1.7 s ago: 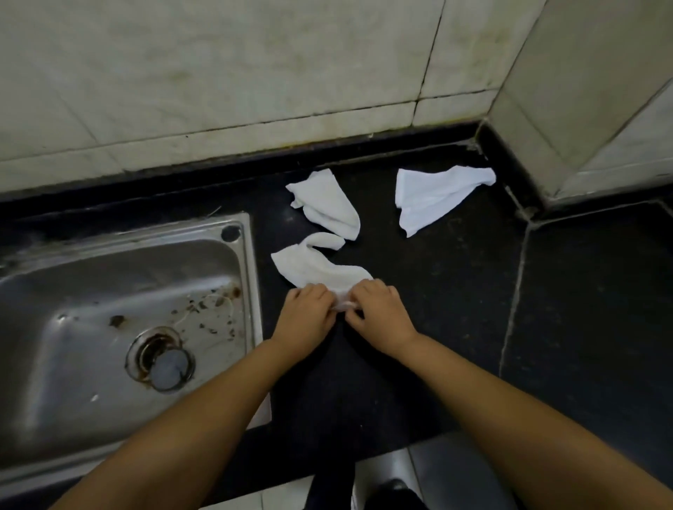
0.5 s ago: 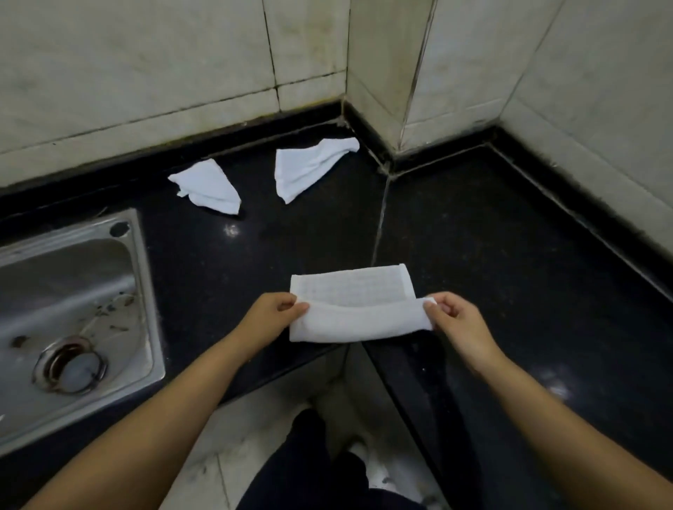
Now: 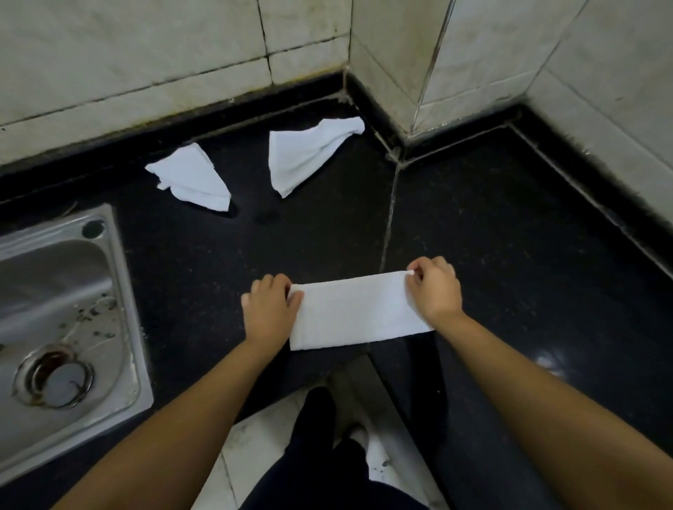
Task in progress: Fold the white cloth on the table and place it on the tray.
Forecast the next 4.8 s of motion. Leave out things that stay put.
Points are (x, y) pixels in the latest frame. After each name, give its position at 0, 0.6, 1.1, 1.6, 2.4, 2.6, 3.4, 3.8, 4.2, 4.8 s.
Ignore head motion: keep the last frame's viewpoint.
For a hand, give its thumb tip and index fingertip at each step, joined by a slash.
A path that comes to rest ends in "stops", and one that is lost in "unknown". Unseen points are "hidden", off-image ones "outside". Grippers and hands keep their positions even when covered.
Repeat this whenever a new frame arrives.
white cloth: (357, 310) (355, 310) (320, 198) (327, 291) (325, 276) (327, 279) (532, 376) outside hidden hidden
left hand: (296, 287)/(289, 288) (302, 321)/(287, 306) (287, 188)/(286, 191) (302, 310)/(306, 315) (302, 269)/(283, 269) (307, 280)/(290, 278) (484, 328)/(492, 333) outside unknown
right hand: (414, 272)/(411, 266) (296, 290)/(296, 283) (354, 172)/(353, 167) (355, 304)/(354, 303) (320, 251)/(317, 229) (322, 254)/(322, 242) (546, 371)/(552, 373) outside unknown

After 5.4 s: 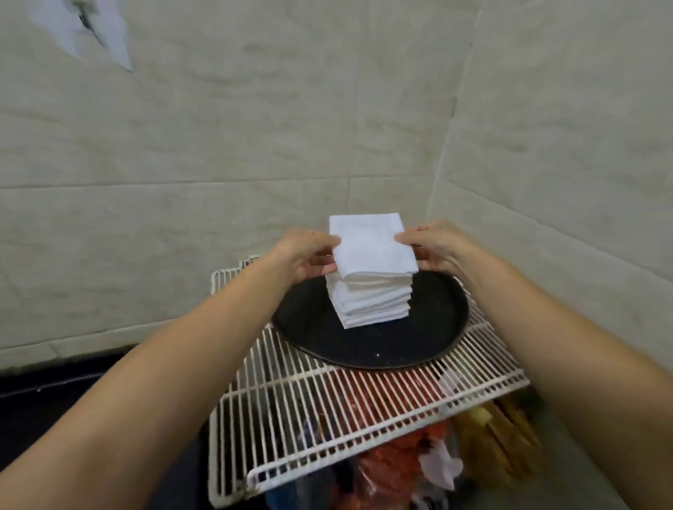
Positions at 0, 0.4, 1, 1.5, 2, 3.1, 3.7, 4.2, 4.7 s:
white cloth: (371, 245) (381, 258) (339, 298) hidden hidden hidden hidden hidden hidden
left hand: (341, 244)/(336, 243) (343, 260)/(336, 264) outside unknown
right hand: (392, 242)/(399, 238) (386, 251)/(394, 251) outside unknown

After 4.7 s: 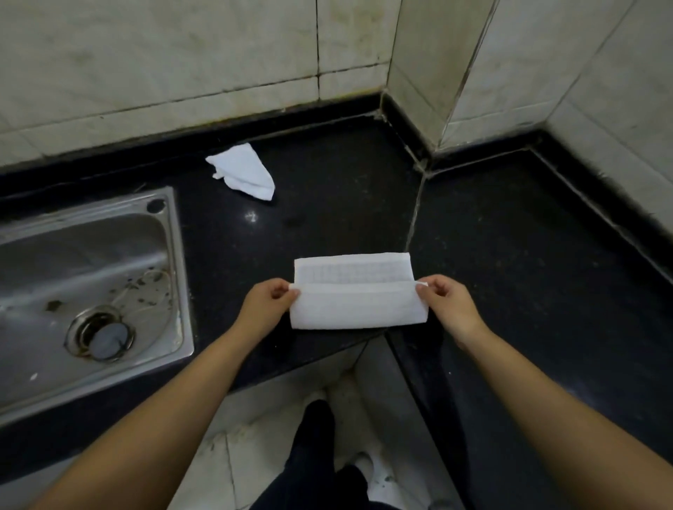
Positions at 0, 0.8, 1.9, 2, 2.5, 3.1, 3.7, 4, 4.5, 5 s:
white cloth: (356, 291) (356, 285) (323, 297) (324, 293) (328, 284) (344, 271) (531, 464) outside hidden hidden
left hand: (296, 291)/(298, 296) (312, 297)/(288, 281) (298, 336)/(303, 336) (296, 316)/(300, 320) (300, 257)/(292, 256) (315, 260)/(311, 260) (495, 447)/(500, 438) outside unknown
right hand: (418, 284)/(411, 287) (301, 267)/(300, 253) (351, 331)/(346, 327) (349, 307)/(346, 306) (348, 257)/(355, 246) (361, 268)/(361, 267) outside outside unknown

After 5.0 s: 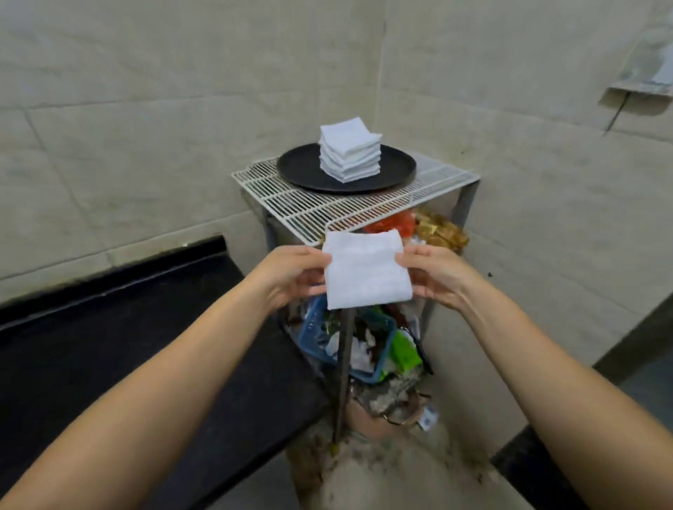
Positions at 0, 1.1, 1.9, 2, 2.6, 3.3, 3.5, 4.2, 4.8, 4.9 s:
white cloth: (366, 269) (349, 133) hidden hidden hidden hidden hidden hidden hidden hidden
left hand: (332, 260)/(329, 259) (328, 133)/(325, 134) outside outside unknown
right hand: (392, 258)/(391, 254) (363, 124)/(363, 124) (17, 442)/outside outside unknown

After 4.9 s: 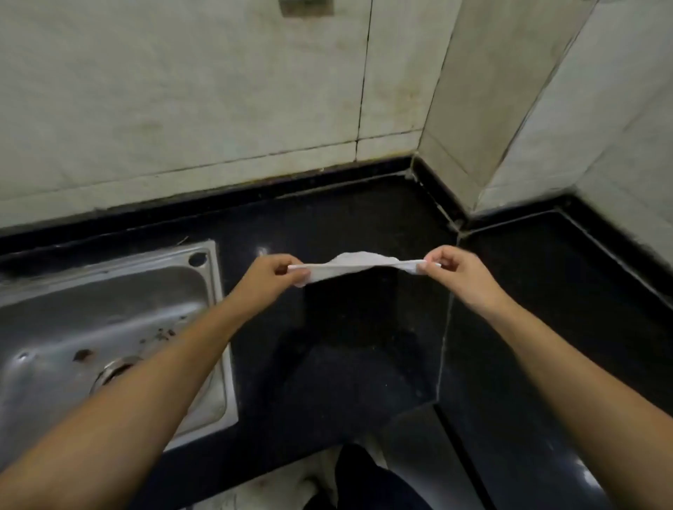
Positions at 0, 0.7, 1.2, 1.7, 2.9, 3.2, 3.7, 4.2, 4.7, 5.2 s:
white cloth: (357, 264) (350, 328) (352, 329) (350, 326) (342, 315) (341, 302) (342, 300) (339, 304) (346, 292) (519, 484)
left hand: (306, 272)/(308, 278) (298, 305)/(291, 309) (302, 341)/(277, 332) (292, 333)/(285, 331) (328, 349)/(330, 353) (320, 284)/(314, 287) (318, 289)/(312, 306) (318, 299)/(303, 309) (324, 283)/(320, 280) (480, 443)/(487, 438)
right hand: (416, 266)/(422, 270) (394, 297)/(391, 296) (291, 310)/(292, 301) (300, 301)/(299, 298) (374, 343)/(374, 341) (363, 286)/(364, 288) (362, 283)/(368, 287) (358, 280)/(370, 283) (364, 288)/(363, 285) (564, 507)/(554, 487)

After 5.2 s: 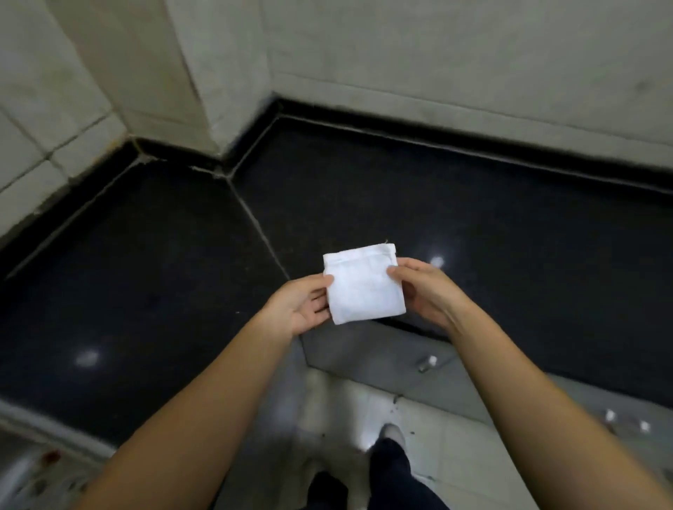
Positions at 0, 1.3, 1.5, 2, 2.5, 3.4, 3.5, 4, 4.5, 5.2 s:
white cloth: (364, 283) outside outside outside outside hidden hidden hidden hidden hidden
left hand: (335, 284)/(335, 277) outside outside outside outside outside outside unknown
right hand: (387, 272)/(378, 267) outside outside outside outside outside outside outside outside outside

